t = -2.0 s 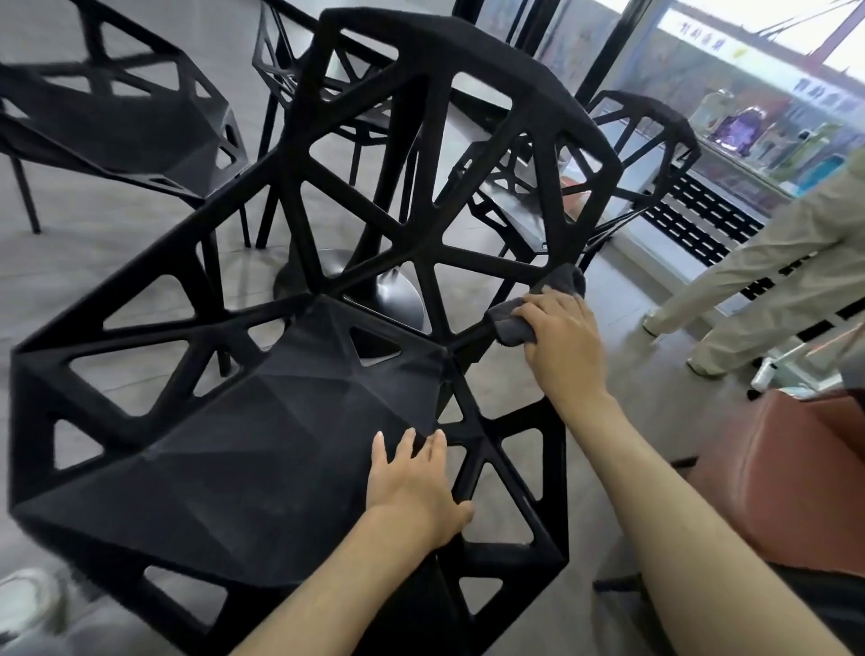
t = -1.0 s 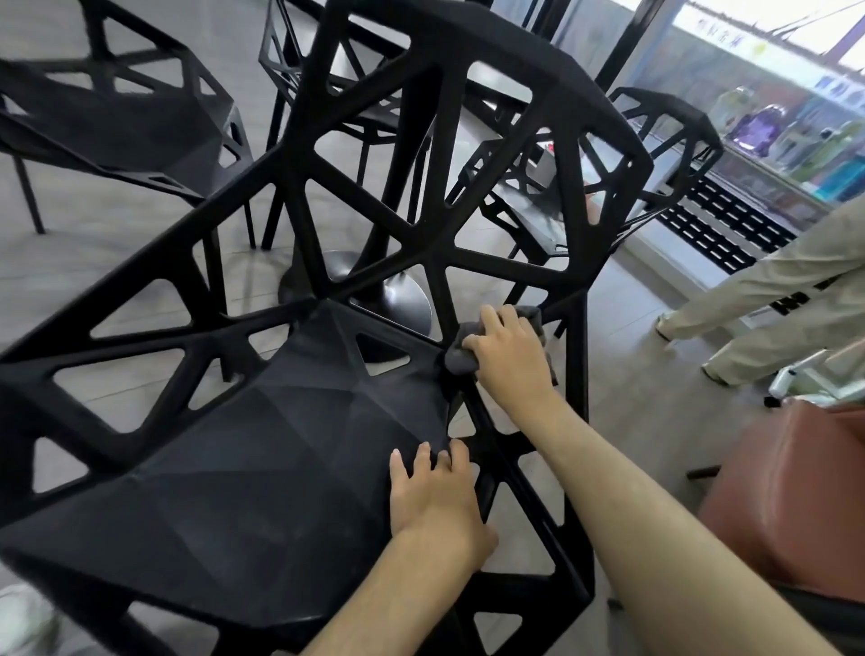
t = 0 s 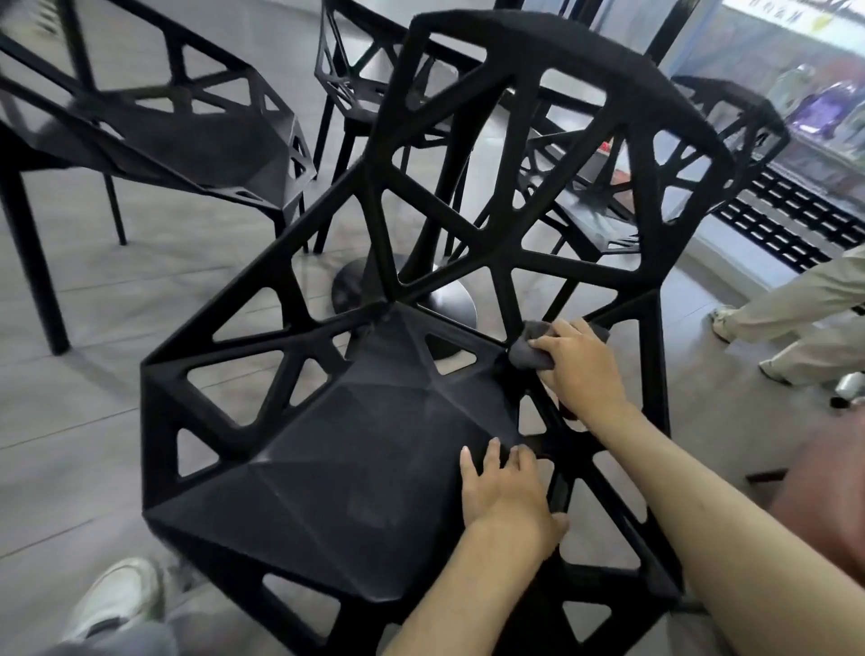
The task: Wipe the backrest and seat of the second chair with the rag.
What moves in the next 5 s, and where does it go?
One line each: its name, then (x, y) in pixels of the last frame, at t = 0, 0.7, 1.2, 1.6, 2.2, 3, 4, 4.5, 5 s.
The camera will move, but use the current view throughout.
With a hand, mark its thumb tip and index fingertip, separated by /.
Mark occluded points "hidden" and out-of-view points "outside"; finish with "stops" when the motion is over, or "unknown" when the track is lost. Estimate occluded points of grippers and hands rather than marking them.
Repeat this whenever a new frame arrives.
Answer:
dark gray rag: (541, 346) (378, 471) (344, 353) (222, 380) (226, 364) (140, 418) (236, 314) (270, 289) (282, 312)
left hand: (561, 502)/(521, 437) (246, 357)/(257, 343) (225, 313)/(219, 283) (203, 282)/(227, 342) (197, 265)/(240, 329) (178, 263)/(226, 300) (177, 242)/(225, 297) (162, 240)/(223, 292) (196, 252)/(235, 297)
right hand: (550, 372)/(538, 354) (389, 503)/(380, 463) (349, 382)/(351, 344) (210, 405)/(228, 373) (221, 380)/(224, 360) (145, 443)/(146, 402) (228, 334)/(224, 304) (264, 310)/(266, 289) (269, 324)/(274, 305)

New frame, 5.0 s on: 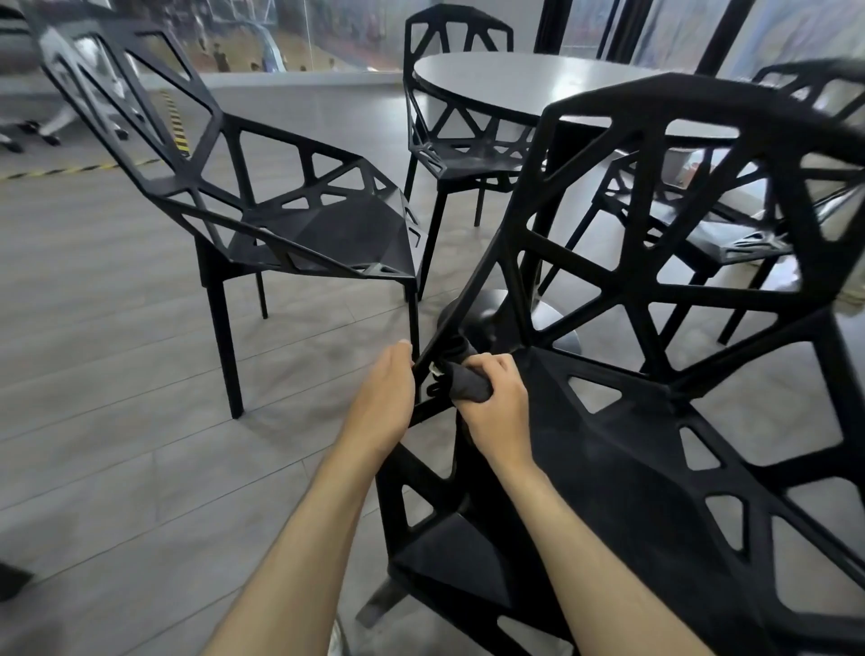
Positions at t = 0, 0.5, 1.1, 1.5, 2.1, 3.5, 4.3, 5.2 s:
dark gray rag: (461, 376) (475, 261) (516, 279) (509, 250) (521, 261) (456, 390) (483, 557) (606, 538)
left hand: (405, 339)/(427, 369) (436, 342)/(441, 325) (431, 343)/(442, 323) (431, 346)/(441, 325) (430, 348)/(442, 329) (416, 339)/(447, 333) (449, 388)/(462, 378) (497, 389)/(466, 348)
right hand: (450, 387)/(455, 371) (469, 275)/(476, 257) (507, 285)/(511, 269) (504, 264)/(507, 242) (513, 264)/(515, 259) (460, 404)/(461, 382) (492, 586)/(492, 554) (583, 561)/(597, 543)

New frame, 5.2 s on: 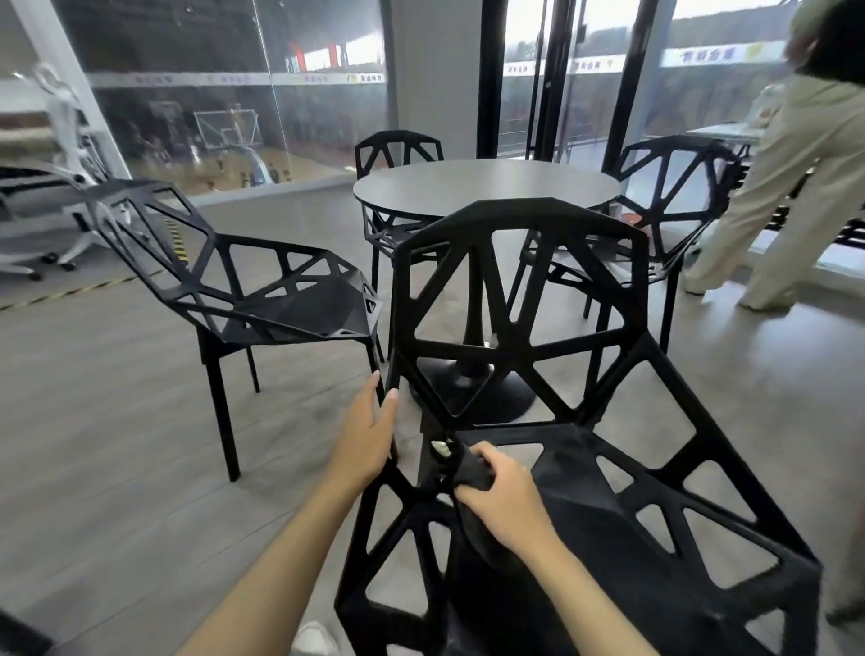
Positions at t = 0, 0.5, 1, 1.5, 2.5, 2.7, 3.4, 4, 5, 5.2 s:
dark gray rag: (468, 473) (406, 349) (443, 423) (476, 395) (514, 393) (495, 339) (525, 393) (625, 347) (531, 354) (552, 347)
left hand: (393, 390)/(379, 370) (398, 367)/(374, 338) (416, 364)/(381, 336) (421, 371)/(392, 335) (419, 370)/(390, 338) stops
right hand: (455, 492)/(460, 476) (404, 363)/(404, 344) (451, 442)/(443, 427) (469, 410)/(472, 402) (518, 410)/(521, 394) (508, 362)/(503, 345) (544, 420)/(533, 405) (644, 366)/(633, 348) (522, 364)/(531, 347) (550, 362)/(554, 341)

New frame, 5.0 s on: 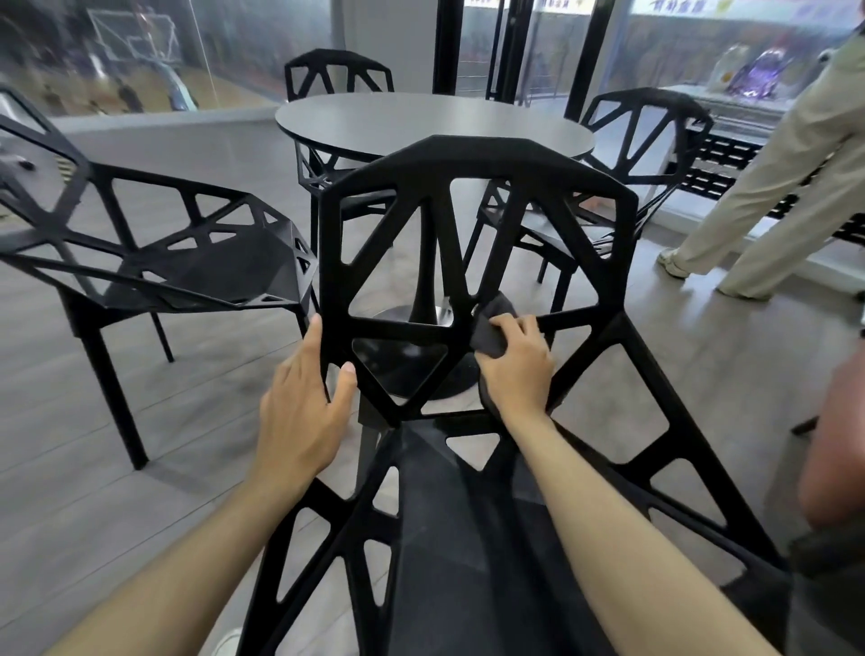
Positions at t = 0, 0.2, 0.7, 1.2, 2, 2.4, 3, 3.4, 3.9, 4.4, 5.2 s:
dark gray rag: (492, 335) (517, 327) (453, 331) (439, 322) (334, 330) (327, 217) (401, 211) (384, 144) (473, 131) (537, 136) (568, 173)
left hand: (345, 364)/(314, 312) (344, 364)/(312, 315) (345, 364)/(311, 311) (344, 363)/(308, 311) (319, 372)/(297, 314) (321, 368)/(292, 316) (326, 369)/(308, 310) (327, 371)/(312, 310) (328, 367)/(310, 307) (334, 371)/(311, 309) (384, 213)/(363, 164)
right hand: (482, 348)/(492, 327) (514, 345)/(519, 320) (435, 338)/(453, 326) (420, 333)/(435, 316) (341, 337)/(338, 320) (336, 254)/(332, 223) (400, 233)/(406, 209) (373, 177)/(390, 161) (448, 135)/(471, 116) (522, 126)/(531, 140) (551, 183)/(577, 149)

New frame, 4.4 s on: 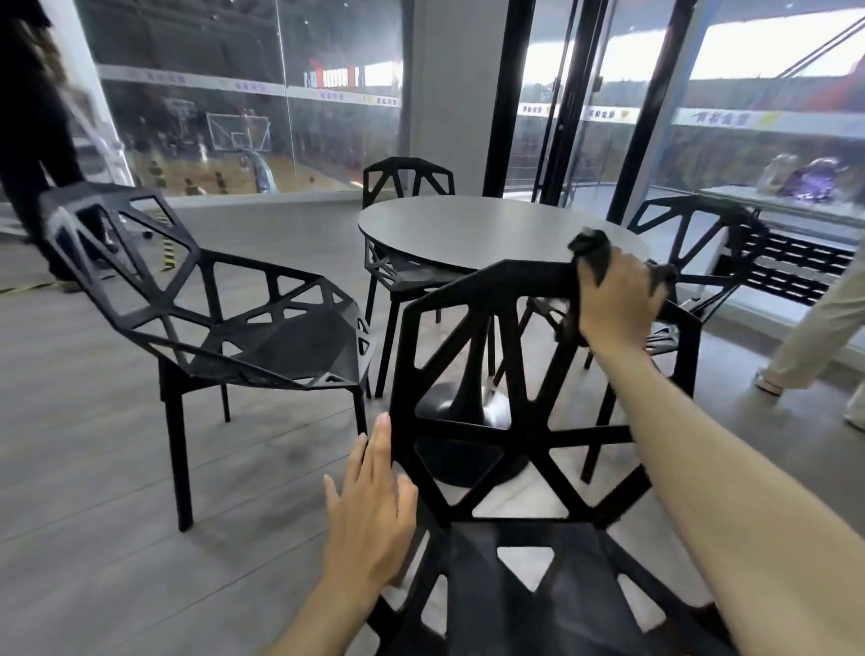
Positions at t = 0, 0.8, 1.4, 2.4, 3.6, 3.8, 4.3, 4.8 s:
dark gray rag: (600, 262) (631, 296) (601, 276) (681, 367) (559, 389) (558, 400) (529, 432) (506, 323)
left hand: (399, 474)/(384, 412) (460, 334)/(444, 288) (500, 272)/(468, 250) (494, 276)/(473, 244) (487, 278)/(469, 248) (488, 279)/(470, 247) (487, 279)/(471, 247) (476, 272)/(474, 251)
right hand: (587, 256)/(593, 264) (614, 305)/(639, 275) (552, 297)/(573, 252) (637, 394)/(683, 349) (529, 408)/(541, 365) (541, 425)/(545, 380) (515, 454)/(516, 433) (500, 346)/(506, 322)

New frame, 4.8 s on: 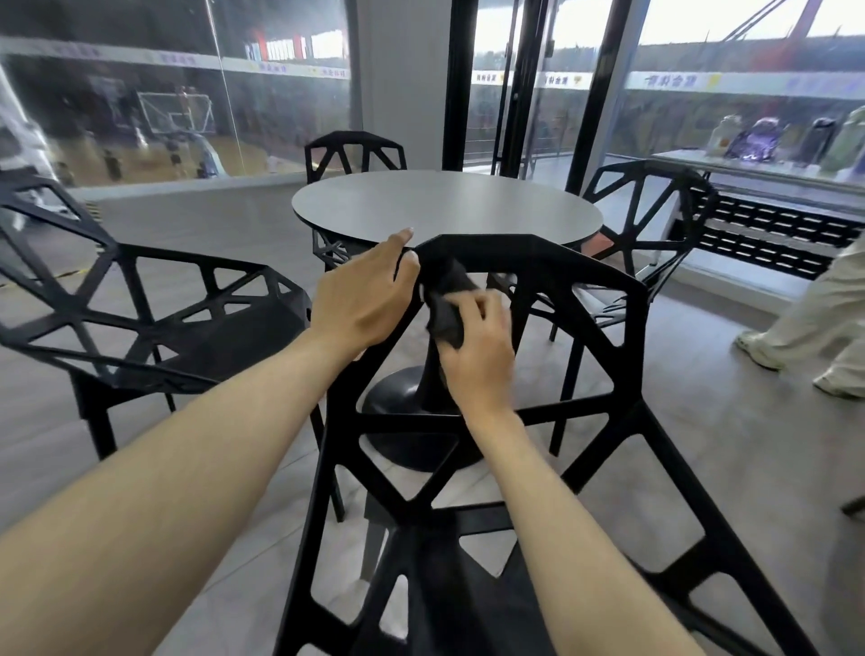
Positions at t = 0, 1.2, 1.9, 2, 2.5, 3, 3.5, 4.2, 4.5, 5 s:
dark gray rag: (449, 306) (535, 294) (556, 424) (487, 435) (473, 431) (457, 539) outside (580, 314) (593, 284) (840, 295)
black geometric lattice chair: (487, 511) (487, 511) (487, 511) (487, 511) (487, 511) (487, 511) (487, 511) (487, 511) (495, 499) (619, 511)
left hand: (408, 252)/(408, 228) (409, 267)/(410, 230) (408, 264)/(411, 232) (409, 263)/(410, 233) (408, 265)/(411, 233) (415, 277)/(406, 242) (359, 501)/(326, 435) (421, 321)/(357, 253) (447, 305)/(398, 243) (613, 312)/(609, 242)
right hand: (444, 332)/(449, 304) (531, 319)/(539, 297) (530, 445)/(546, 423) (468, 449)/(481, 431) (464, 445)/(470, 428) (423, 558)/(426, 543) outside (566, 333)/(563, 312) (570, 255)/(578, 246) (812, 272)/(817, 270)

